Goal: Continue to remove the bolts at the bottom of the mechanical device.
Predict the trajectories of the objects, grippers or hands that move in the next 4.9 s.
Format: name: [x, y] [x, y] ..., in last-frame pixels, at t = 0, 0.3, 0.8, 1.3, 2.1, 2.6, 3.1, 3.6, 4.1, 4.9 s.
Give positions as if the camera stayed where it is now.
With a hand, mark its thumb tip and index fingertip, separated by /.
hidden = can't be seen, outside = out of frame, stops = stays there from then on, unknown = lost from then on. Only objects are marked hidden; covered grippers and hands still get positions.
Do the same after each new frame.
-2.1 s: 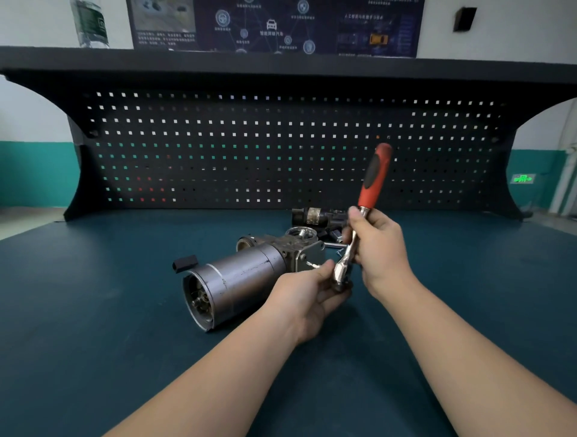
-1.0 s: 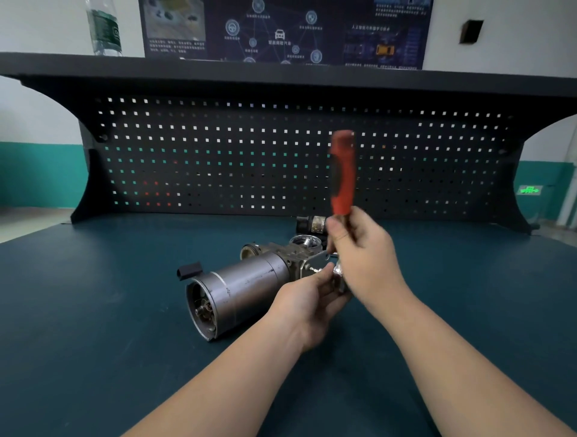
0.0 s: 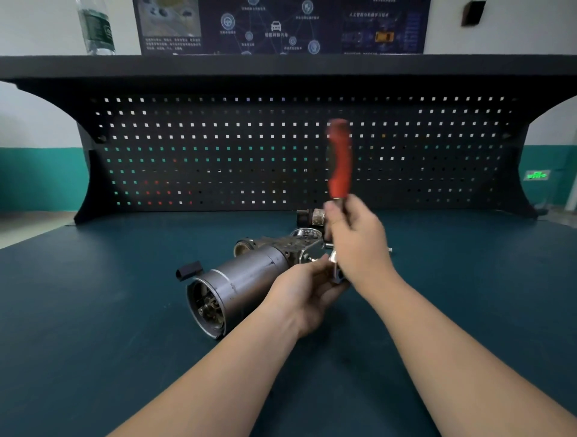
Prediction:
red-handled ratchet wrench: [338, 202] [367, 231] [362, 259] [370, 229] [371, 222] [364, 257] [370, 237] [355, 209] [338, 210] [370, 222]
right hand: [327, 200]/[327, 217] [359, 224]/[352, 234] [359, 246]/[358, 250] [363, 219]/[359, 228] [361, 214]/[354, 223] [362, 245]/[359, 250] [367, 226]/[361, 235] [342, 205]/[339, 224] [325, 213]/[325, 231] [364, 216]/[356, 230]

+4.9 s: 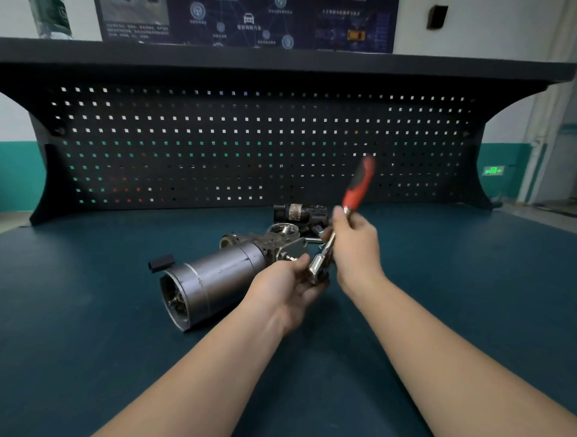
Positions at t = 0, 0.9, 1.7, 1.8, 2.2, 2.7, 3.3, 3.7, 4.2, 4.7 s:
red-handled ratchet wrench: [344, 215] [340, 207] [281, 220] [283, 221] [321, 203] [403, 209] [399, 249] [384, 252] [385, 265] [388, 265]
metal compressor with silver cylindrical motor: [242, 268] [242, 268] [242, 268] [242, 268] [242, 268] [245, 271] [233, 255] [241, 273] [243, 269] [244, 268]
left hand: [313, 260]/[320, 260] [317, 254]/[325, 260] [309, 249]/[323, 243] [307, 253]/[321, 247] [292, 252]/[302, 253] [320, 222]/[325, 237] [310, 250]/[300, 230] [321, 250]/[287, 222] [273, 285]/[247, 239] [252, 297]/[239, 252]
right hand: [338, 210]/[330, 223] [329, 200]/[323, 214] [274, 227]/[280, 232] [277, 227]/[284, 231] [310, 203]/[310, 222] [397, 197]/[391, 202] [397, 237]/[383, 241] [376, 246]/[370, 250] [378, 263]/[400, 264] [250, 267]/[287, 224]

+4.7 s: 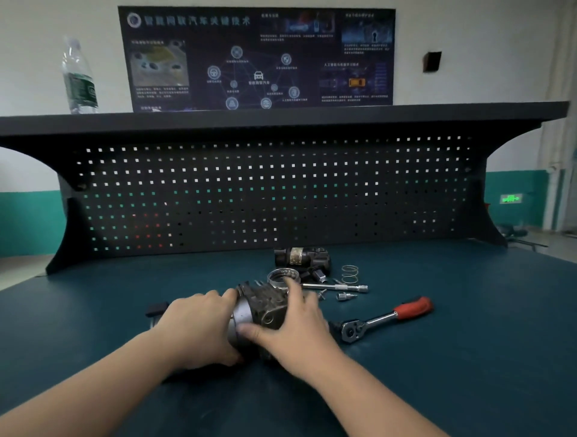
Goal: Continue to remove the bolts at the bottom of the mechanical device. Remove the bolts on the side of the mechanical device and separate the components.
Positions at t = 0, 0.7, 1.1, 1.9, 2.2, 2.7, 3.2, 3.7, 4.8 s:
metal compressor with silver cylindrical motor: [236, 323] [223, 323] [231, 317] [256, 315] [251, 314] [208, 322] [234, 313] [241, 319] [265, 309]
left hand: [243, 356]/[231, 306] [233, 358]/[221, 321] [256, 331]/[234, 314] [229, 287]/[223, 299] [290, 278]/[271, 222] [231, 281]/[198, 232] [223, 274]/[168, 262] [218, 319]/[160, 324] [247, 330]/[206, 324]
right hand: [237, 325]/[280, 275] [228, 316]/[273, 254] [243, 284]/[301, 242] [228, 290]/[266, 284] [225, 298]/[260, 277] [177, 374]/[234, 322] [244, 360]/[252, 289] [260, 351]/[246, 281] [385, 306]/[403, 304]

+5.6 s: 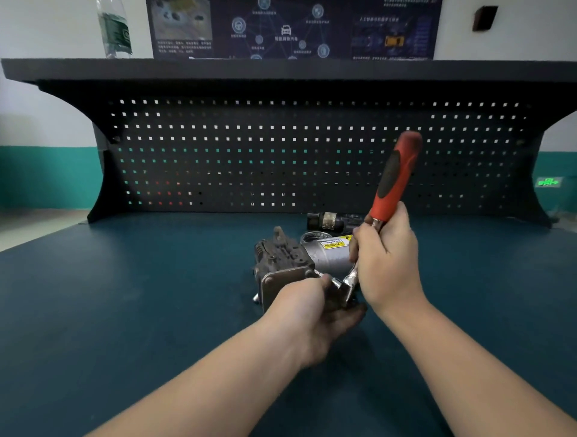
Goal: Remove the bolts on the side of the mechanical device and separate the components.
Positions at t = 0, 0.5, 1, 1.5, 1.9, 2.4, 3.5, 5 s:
red-handled ratchet wrench: [376, 225] [368, 232] [370, 231] [380, 265] [379, 284] [385, 276] [382, 239] [373, 229]
left hand: [334, 279]/[347, 285] [333, 283]/[338, 289] [331, 278]/[336, 289] [329, 274]/[334, 292] [272, 231]/[271, 262] [286, 261]/[302, 250] [353, 274]/[370, 290] [355, 282]/[369, 286]
right hand: [362, 227]/[365, 224] [360, 240]/[362, 236] [359, 236]/[361, 232] [381, 253]/[384, 257] [384, 274]/[391, 283] [384, 265]/[381, 268] [375, 224]/[376, 235] [356, 222]/[356, 236]

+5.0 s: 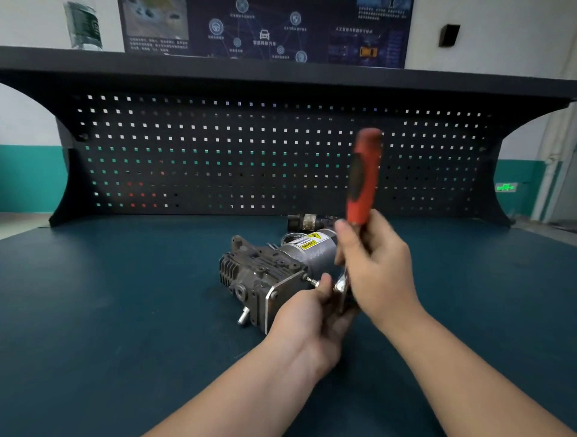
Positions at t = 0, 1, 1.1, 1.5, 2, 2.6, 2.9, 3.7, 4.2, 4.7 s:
red-handled ratchet wrench: [355, 225] [363, 223] [337, 235] [364, 241] [363, 236] [366, 239] [365, 226] [364, 278] [361, 231] [340, 226]
left hand: [337, 280]/[350, 283] [337, 279]/[346, 283] [335, 290]/[343, 286] [329, 287]/[335, 283] [319, 277]/[330, 283] [326, 281]/[335, 283] [330, 280]/[337, 283] [324, 282]/[332, 289] [321, 285]/[326, 286] [320, 282]/[328, 281]
right hand: [338, 220]/[338, 234] [348, 214]/[349, 231] [321, 234]/[329, 244] [351, 229]/[348, 245] [351, 224]/[350, 240] [357, 229]/[353, 242] [348, 216]/[348, 235] [362, 259]/[356, 262] [354, 221]/[348, 238] [321, 223]/[324, 241]

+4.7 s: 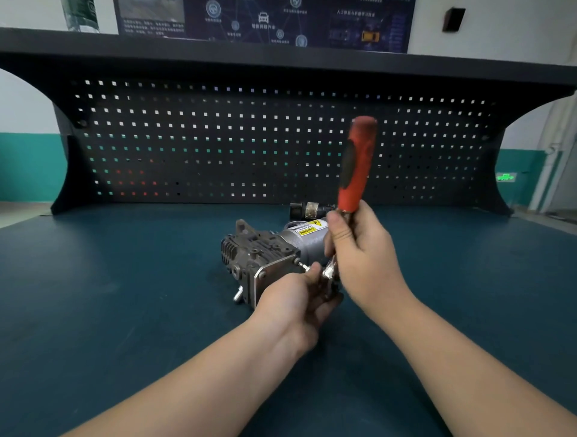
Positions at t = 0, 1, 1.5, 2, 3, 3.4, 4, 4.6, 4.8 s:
red-handled ratchet wrench: [346, 213] [350, 214] [364, 247] [358, 269] [330, 226] [389, 210] [407, 230] [376, 217] [371, 218]
left hand: [326, 268]/[333, 267] [321, 268]/[332, 265] [318, 263]/[326, 267] [320, 269]/[325, 269] [316, 268]/[324, 268] [282, 202]/[272, 235] [299, 261]/[290, 242] [341, 268]/[336, 294] [315, 272]/[325, 295]
right hand: [328, 209]/[331, 227] [330, 210]/[335, 225] [356, 227]/[347, 239] [355, 251]/[350, 254] [314, 223]/[315, 235] [381, 198]/[374, 214] [406, 216]/[400, 223] [362, 208]/[358, 226] [361, 210]/[359, 229]

